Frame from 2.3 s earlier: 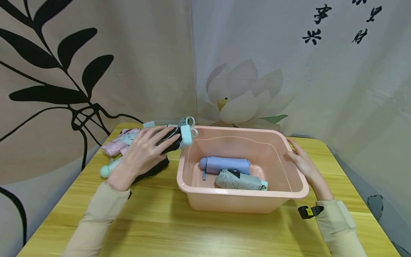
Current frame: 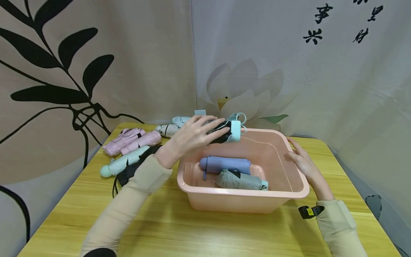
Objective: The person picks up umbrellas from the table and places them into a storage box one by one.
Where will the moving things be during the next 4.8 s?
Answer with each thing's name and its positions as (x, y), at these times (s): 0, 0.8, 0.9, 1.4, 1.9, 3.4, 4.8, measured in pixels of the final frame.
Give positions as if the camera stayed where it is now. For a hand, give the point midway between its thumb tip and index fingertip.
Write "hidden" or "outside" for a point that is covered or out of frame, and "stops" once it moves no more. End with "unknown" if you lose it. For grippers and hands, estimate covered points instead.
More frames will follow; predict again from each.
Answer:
light blue and black folded umbrella: (208, 128) (227, 126) (230, 125) (243, 126) (248, 131) (253, 144) (252, 154)
left hand: (217, 133) (236, 131) (238, 131) (250, 130) (253, 136) (257, 152) (252, 160)

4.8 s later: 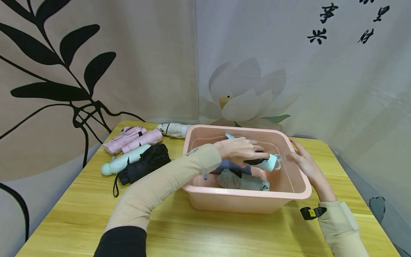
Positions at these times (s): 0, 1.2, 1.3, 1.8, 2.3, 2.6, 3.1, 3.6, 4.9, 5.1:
light blue and black folded umbrella: (254, 154) (249, 168) stops
left hand: (254, 161) (250, 145) (247, 141) (226, 133) (199, 129) (181, 133) (165, 147) (164, 157) (163, 161) (163, 161)

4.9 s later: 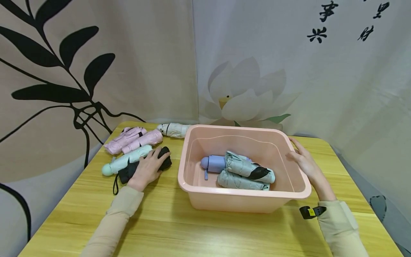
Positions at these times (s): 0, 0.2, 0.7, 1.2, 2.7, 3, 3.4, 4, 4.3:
black folded umbrella: (145, 166) (145, 165) (146, 164) (147, 155) (157, 133) (166, 130) (175, 128) (191, 126) (201, 125)
left hand: (163, 161) (163, 161) (162, 159) (163, 147) (176, 129) (184, 125) (196, 122) (214, 124) (222, 123)

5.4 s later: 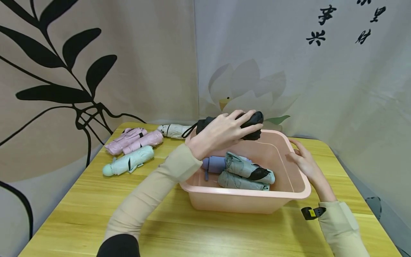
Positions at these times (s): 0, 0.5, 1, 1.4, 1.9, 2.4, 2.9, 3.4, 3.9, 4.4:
black folded umbrella: (231, 126) (241, 132) (241, 136) (240, 139) (240, 142) (240, 147) (240, 148) (239, 153) stops
left hand: (249, 129) (258, 136) (257, 142) (257, 149) (256, 152) (255, 153) (255, 152) (257, 150) (250, 135) (229, 122)

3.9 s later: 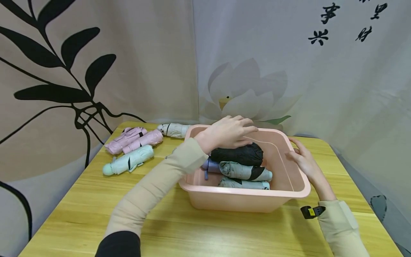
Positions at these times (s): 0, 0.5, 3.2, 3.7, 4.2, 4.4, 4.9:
left hand: (250, 137) (229, 123) unknown

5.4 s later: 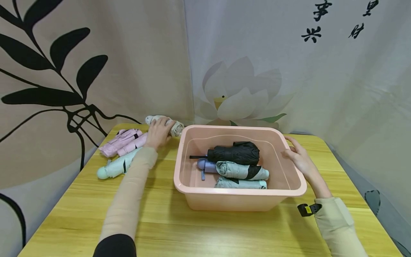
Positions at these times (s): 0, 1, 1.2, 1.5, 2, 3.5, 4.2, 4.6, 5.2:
white folded umbrella: (165, 125) (167, 112) (170, 109) (176, 108) (190, 111) (233, 129) (240, 140) (241, 143) (250, 169)
left hand: (170, 128) (175, 119) (178, 117) (184, 115) (199, 118) (241, 137) (248, 145) (250, 147) (251, 148)

